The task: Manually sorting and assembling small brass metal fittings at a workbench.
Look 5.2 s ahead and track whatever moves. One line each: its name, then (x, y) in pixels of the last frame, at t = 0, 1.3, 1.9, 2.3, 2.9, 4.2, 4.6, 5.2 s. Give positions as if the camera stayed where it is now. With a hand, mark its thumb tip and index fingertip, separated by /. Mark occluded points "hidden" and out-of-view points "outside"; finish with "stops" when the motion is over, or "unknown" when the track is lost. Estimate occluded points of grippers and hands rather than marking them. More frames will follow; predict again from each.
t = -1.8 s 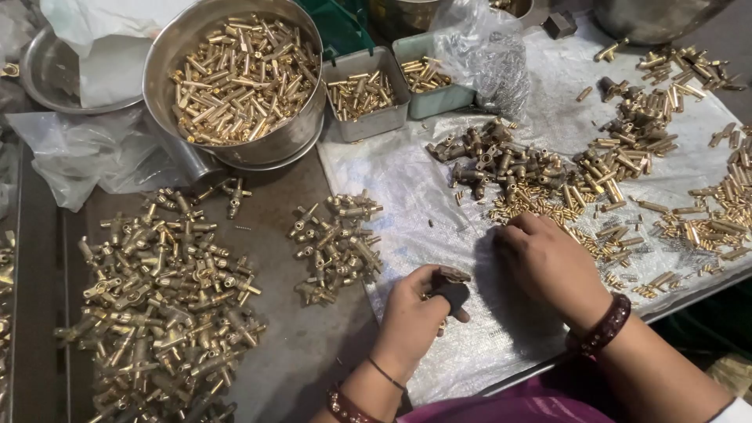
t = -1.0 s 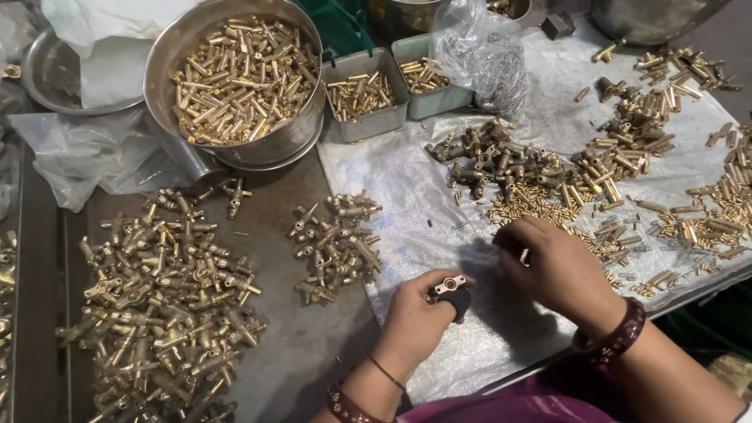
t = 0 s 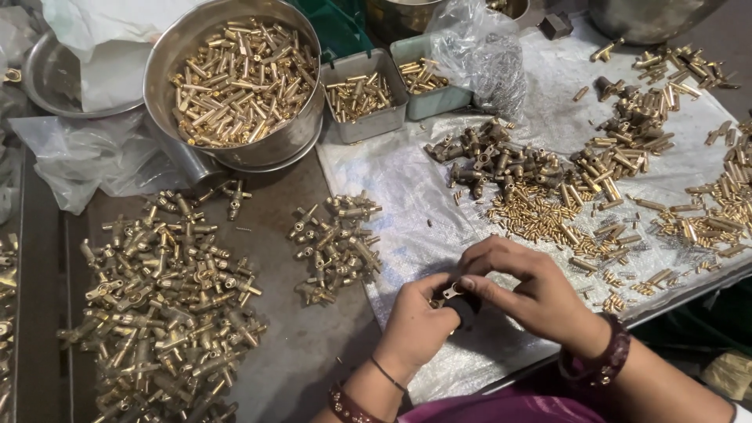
brass valve fitting: (451, 293) (443, 283) (442, 282) (443, 281) (452, 288) (459, 302) (460, 305) (449, 331)
brass cylindrical stem: hidden hidden (467, 275) (471, 275) (476, 263) (472, 292) (471, 296) hidden
left hand: (457, 311)/(473, 288) (451, 303)/(469, 284) (452, 302)/(463, 281) (452, 305)/(463, 281) (460, 310)/(474, 290) (468, 322)/(484, 312) (472, 327)/(486, 315) (463, 298)/(477, 305)
right hand: (469, 289)/(467, 282) (514, 254)/(506, 238) (484, 271)/(473, 261) (483, 286)/(470, 266) (496, 257)/(480, 244) (483, 281)/(473, 274) (482, 287)/(471, 278) (477, 307)/(467, 276)

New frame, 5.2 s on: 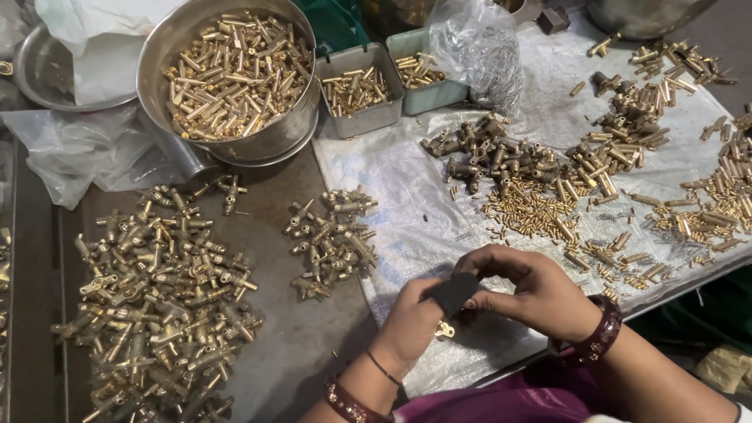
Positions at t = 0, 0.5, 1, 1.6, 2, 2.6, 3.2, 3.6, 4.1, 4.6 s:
brass valve fitting: (445, 325) (443, 320) (440, 320) (441, 320) (439, 320) (438, 316) (437, 304) (433, 302) stops
tiny brass pin: hidden hidden hidden hidden hidden hidden (480, 259) (474, 263) (446, 278) hidden
left hand: (459, 292)/(474, 299) (455, 292)/(472, 293) (448, 295)/(469, 290) (454, 282)/(469, 290) (452, 282)/(468, 290) (451, 271)/(465, 295) (441, 265)/(461, 284) (434, 262)/(457, 276) (422, 258)/(443, 269) (429, 263)/(447, 265)
right hand: (474, 301)/(464, 270) (491, 266)/(478, 255) (509, 240)/(507, 231) (498, 223)/(502, 213) (495, 223)/(509, 217) (505, 218)/(512, 203) (494, 260)/(483, 255) (488, 266)/(478, 259) (455, 286)/(456, 268) (453, 289)/(456, 270)

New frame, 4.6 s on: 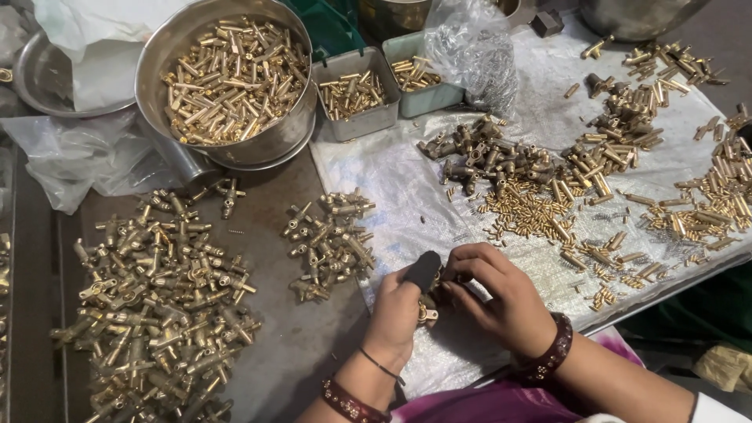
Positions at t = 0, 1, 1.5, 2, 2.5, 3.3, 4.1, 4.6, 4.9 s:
brass valve fitting: (428, 302) (437, 320) (435, 319) hidden hidden hidden hidden hidden hidden
brass valve fitting: hidden hidden hidden (441, 284) (455, 293) (432, 273) (441, 288) (402, 245) (380, 251)
left hand: (426, 264)/(444, 266) (452, 286)/(461, 293) (439, 266)/(461, 261) (463, 293)/(473, 269) (466, 312)/(482, 281) (444, 292)/(450, 268) (448, 299)/(453, 265) (416, 257)/(422, 232) (394, 250)/(388, 227)
right hand: (450, 290)/(453, 271) (524, 186)/(533, 164) (499, 207)/(502, 193) (485, 219)/(487, 207) (479, 221)/(483, 210) (473, 268)/(461, 256) (461, 282)/(462, 261) (560, 258)/(574, 241) (567, 264)/(581, 250)

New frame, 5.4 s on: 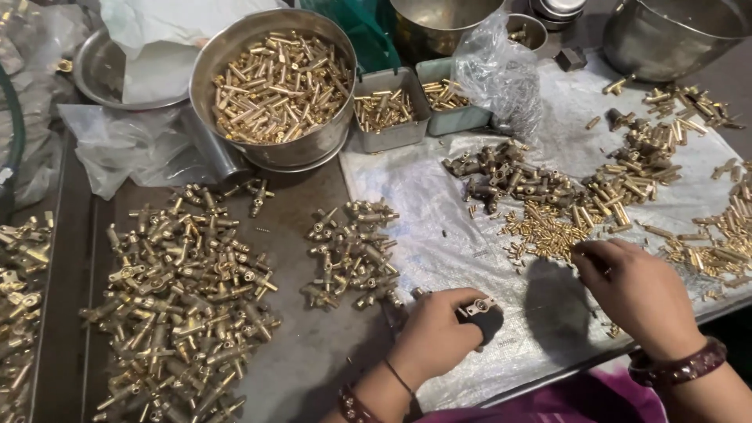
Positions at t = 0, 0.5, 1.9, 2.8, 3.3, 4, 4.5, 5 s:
brass valve fitting: (477, 308) (473, 306) (480, 308) (459, 299) (448, 294) hidden hidden hidden
left hand: (477, 328)/(487, 302) (473, 324)/(474, 297) (478, 336)/(495, 323) (470, 289)/(484, 312) (434, 267)/(456, 290) (458, 285)/(464, 301) (460, 299)/(476, 290) (470, 306)/(477, 292)
right hand: (576, 262)/(577, 251) (588, 280)/(601, 267) (494, 303)/(489, 293) (509, 249)/(511, 237) (463, 302)/(462, 281) (524, 192)/(530, 179) (528, 204)/(535, 192) (525, 214)/(528, 198)

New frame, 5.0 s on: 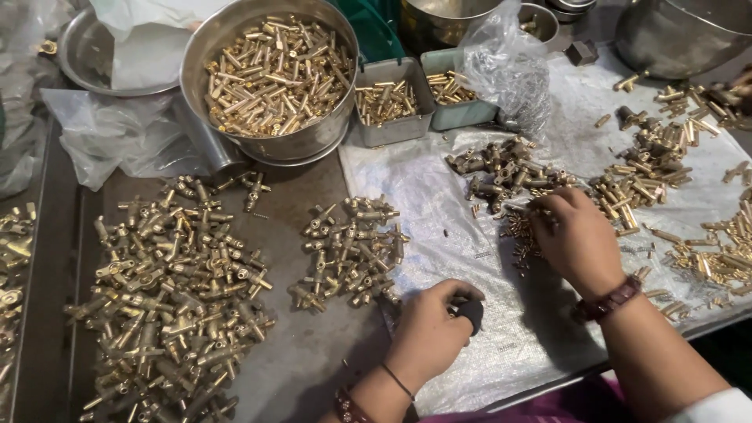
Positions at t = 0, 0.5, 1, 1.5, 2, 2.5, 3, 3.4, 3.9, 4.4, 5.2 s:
brass valve fitting: hidden (459, 295) (468, 310) (457, 302) (468, 303) (461, 297) (463, 301) (457, 308) (449, 318) (442, 320) (421, 276)
left hand: (473, 314)/(481, 298) (472, 307)/(478, 285) (464, 329)/(470, 299) (463, 319)/(472, 294) (462, 320)/(472, 294) (461, 317)/(467, 292) (466, 329)/(480, 313) (462, 290)/(476, 310) (451, 277)/(471, 311) (432, 286)/(451, 297) (451, 305)/(454, 297)
right hand: (533, 219)/(537, 203) (514, 241)/(513, 220) (485, 267)/(476, 247) (473, 298)/(468, 286) (509, 212)/(524, 198) (499, 280)/(486, 271) (478, 297)/(480, 288) (519, 231)/(515, 214) (505, 226)/(516, 210) (468, 309)/(468, 290) (475, 313)/(475, 298)

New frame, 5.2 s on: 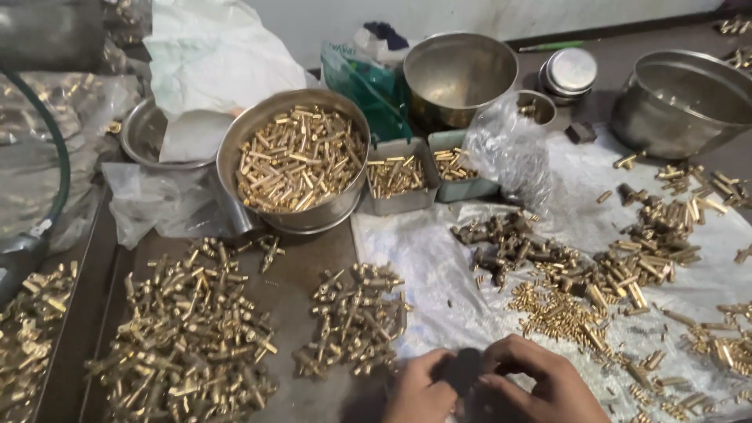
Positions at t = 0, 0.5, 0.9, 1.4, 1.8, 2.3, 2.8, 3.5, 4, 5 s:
brass valve fitting: (432, 339) (420, 309) stops
brass valve fitting: hidden hidden hidden (446, 347) (452, 345) (463, 341) (489, 356) (454, 346) (463, 347) (472, 362)
heap of dark brass fittings: (508, 243) (496, 246) (525, 271) (551, 260) stops
left hand: (462, 374)/(465, 364) (434, 362)/(432, 358) (391, 355)/(384, 347) (466, 371)/(461, 346) unknown
right hand: (487, 384)/(486, 367) (464, 259)/(464, 225) (487, 280)/(493, 257) (498, 266)/(492, 245) (495, 227)/(490, 224) (489, 290)/(482, 272) (528, 351)/(526, 339) (612, 290)/(621, 284) (490, 341)/(480, 335) (493, 321)/(484, 305)

